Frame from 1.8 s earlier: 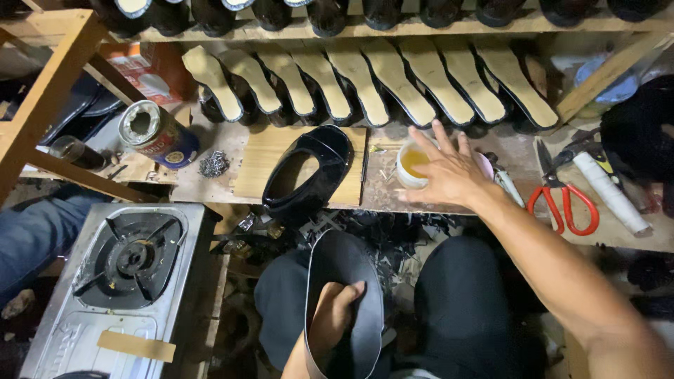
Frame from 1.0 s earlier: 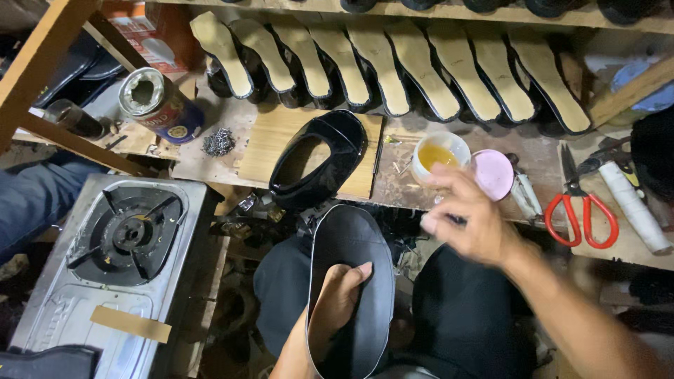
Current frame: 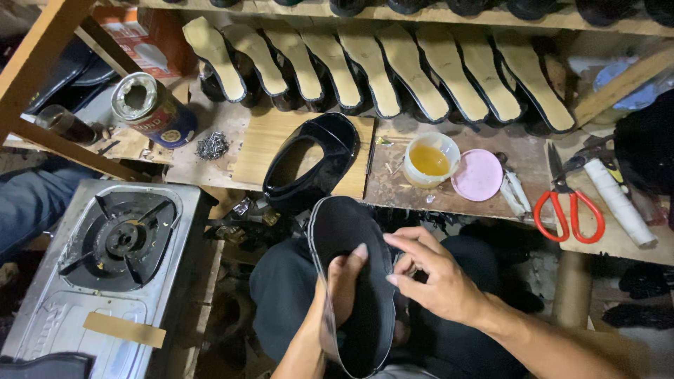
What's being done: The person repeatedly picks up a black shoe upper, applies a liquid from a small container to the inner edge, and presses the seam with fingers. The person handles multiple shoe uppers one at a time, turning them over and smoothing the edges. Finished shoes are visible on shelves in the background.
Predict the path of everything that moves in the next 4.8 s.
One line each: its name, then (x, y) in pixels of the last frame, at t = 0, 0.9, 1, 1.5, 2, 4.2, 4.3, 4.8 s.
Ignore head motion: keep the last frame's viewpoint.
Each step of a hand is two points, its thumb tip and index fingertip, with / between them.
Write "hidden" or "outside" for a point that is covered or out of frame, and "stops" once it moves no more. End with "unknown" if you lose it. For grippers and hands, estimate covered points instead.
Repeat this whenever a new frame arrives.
black shoe upper: (353, 284) (342, 270) (340, 262) (356, 258) (357, 269) hidden (641, 374) (532, 372)
left hand: (366, 255)/(373, 271) (368, 258)/(381, 257) (367, 254)/(378, 252) (365, 247)/(369, 255) (377, 266)/(391, 266) outside (474, 356)/(486, 339) (446, 333)/(449, 303)
right hand: (395, 280)/(387, 242) (397, 274)/(378, 256) (397, 284)/(381, 268) (397, 324)/(395, 319) (407, 275)/(393, 277) unknown

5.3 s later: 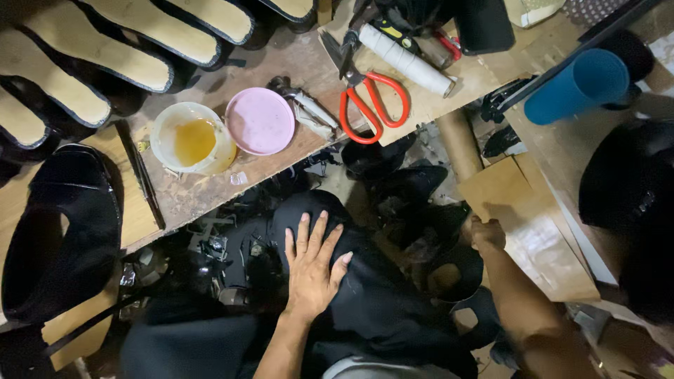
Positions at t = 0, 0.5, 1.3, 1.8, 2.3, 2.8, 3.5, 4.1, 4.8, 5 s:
black shoe upper: (437, 234) (432, 211) hidden hidden hidden hidden hidden hidden hidden hidden
black shoe upper: (63, 232) (63, 232) (48, 255) (217, 323) (221, 321) (233, 308) (200, 325) (195, 315) (169, 329) (201, 308)
left hand: (348, 256)/(339, 226) (233, 258)/(220, 239) (71, 309)/(83, 313) (201, 316)/(184, 301) (203, 289)/(219, 290) (206, 269)/(219, 264) (162, 268)/(172, 255) (179, 276)/(182, 272) (131, 268)/(142, 258) (159, 257)/(187, 267)
right hand: (463, 207)/(482, 219) (418, 238)/(419, 216) (345, 164)/(340, 140) (201, 157)/(191, 110) (217, 185)/(227, 174) (239, 252)/(197, 263) (232, 274)/(201, 292) (216, 146)/(220, 120) (229, 267)/(205, 281) (238, 270)/(205, 240)

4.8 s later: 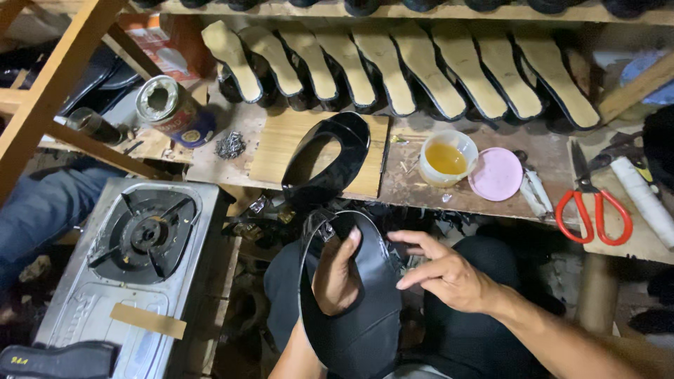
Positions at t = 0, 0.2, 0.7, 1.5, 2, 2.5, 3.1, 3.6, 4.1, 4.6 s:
black shoe upper: (351, 293) (361, 293) (354, 289) (340, 287) (326, 287) (347, 289) (327, 280) (335, 290) (347, 297) (359, 293)
left hand: (354, 235)/(364, 233) (358, 237)/(367, 256) (377, 268)/(381, 278) (369, 282)/(371, 287) (362, 288)/(365, 300) (383, 296)/(391, 297) (364, 253)/(378, 268) (379, 276)/(388, 288) (371, 280)/(368, 298) (380, 282)/(384, 300)
right hand: (410, 281)/(397, 280) (408, 287)/(398, 249) (413, 277)/(397, 260) (445, 211)/(439, 194) (439, 186)/(453, 172) (428, 279)/(405, 273) (422, 293)/(407, 283) (434, 273)/(417, 267) (446, 191)/(455, 171) (424, 248)/(413, 237)

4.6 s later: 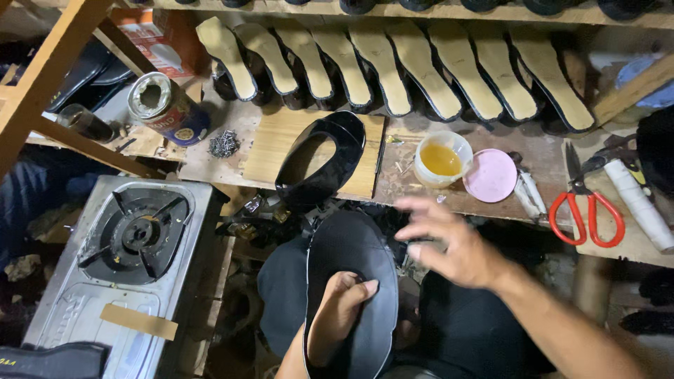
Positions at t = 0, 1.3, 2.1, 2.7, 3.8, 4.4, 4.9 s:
black shoe upper: (352, 295) (345, 264) (365, 280) (332, 260) outside outside hidden
left hand: (372, 284)/(377, 302) (371, 255)/(375, 254) (388, 267)/(397, 270) (355, 236)/(366, 239) (370, 235)/(372, 209) (372, 246)/(366, 213) (377, 244)/(379, 216)
right hand: (417, 250)/(406, 239) (408, 308)/(395, 296) (425, 275)/(409, 265) (419, 309)/(411, 303) outside outside outside

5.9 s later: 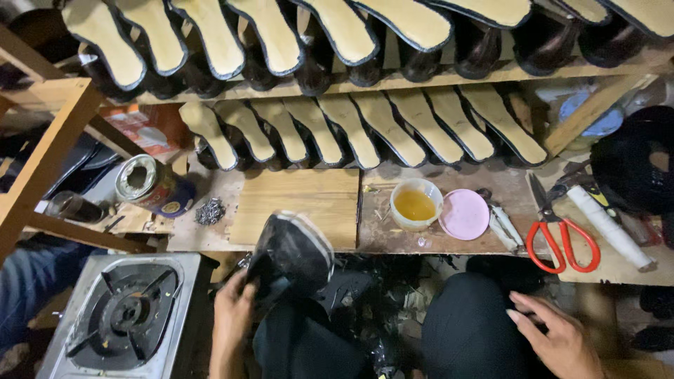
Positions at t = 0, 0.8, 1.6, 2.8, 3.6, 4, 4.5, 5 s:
black shoe upper: (292, 256) (326, 352) (364, 352) (376, 346) (350, 330) (345, 321) (341, 319) (327, 312)
left hand: (259, 280)/(258, 265) (331, 324)/(337, 317) (374, 308)/(380, 298) (382, 303)/(384, 305) (353, 284)/(365, 293) (371, 313)/(380, 324) (367, 310)/(378, 318) (361, 304)/(372, 317)
right hand: (511, 313)/(512, 288) (412, 238)/(417, 205) (415, 312)/(390, 306) (410, 309)/(396, 284) (411, 332)/(392, 309) (413, 237)/(418, 212) (413, 265)/(406, 257) (418, 328)/(400, 309)

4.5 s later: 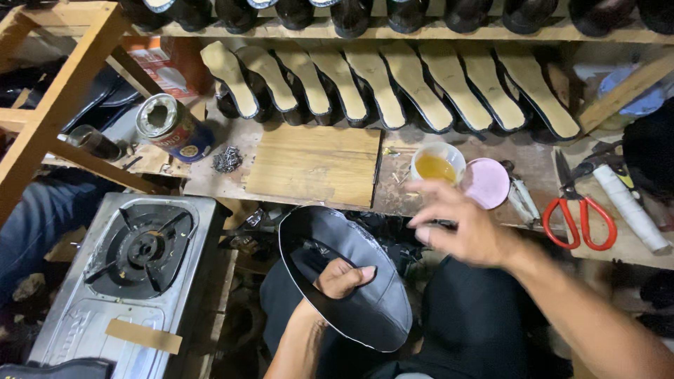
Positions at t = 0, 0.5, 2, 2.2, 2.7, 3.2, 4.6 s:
black shoe upper: (345, 278) (334, 269) (330, 308) (319, 297) (355, 296) (374, 295) (347, 276)
left hand: (372, 272)/(382, 280) (369, 265)/(377, 278) (375, 294)/(375, 316) (357, 267)/(362, 300) (369, 280)/(364, 288) (389, 287)/(397, 302) (374, 264)/(380, 260)
right hand: (425, 232)/(419, 223) (422, 292)/(407, 272) (424, 284)/(409, 281) (436, 264)/(425, 257) (418, 199)/(429, 168) (424, 267)/(404, 250) (416, 258)/(402, 240)

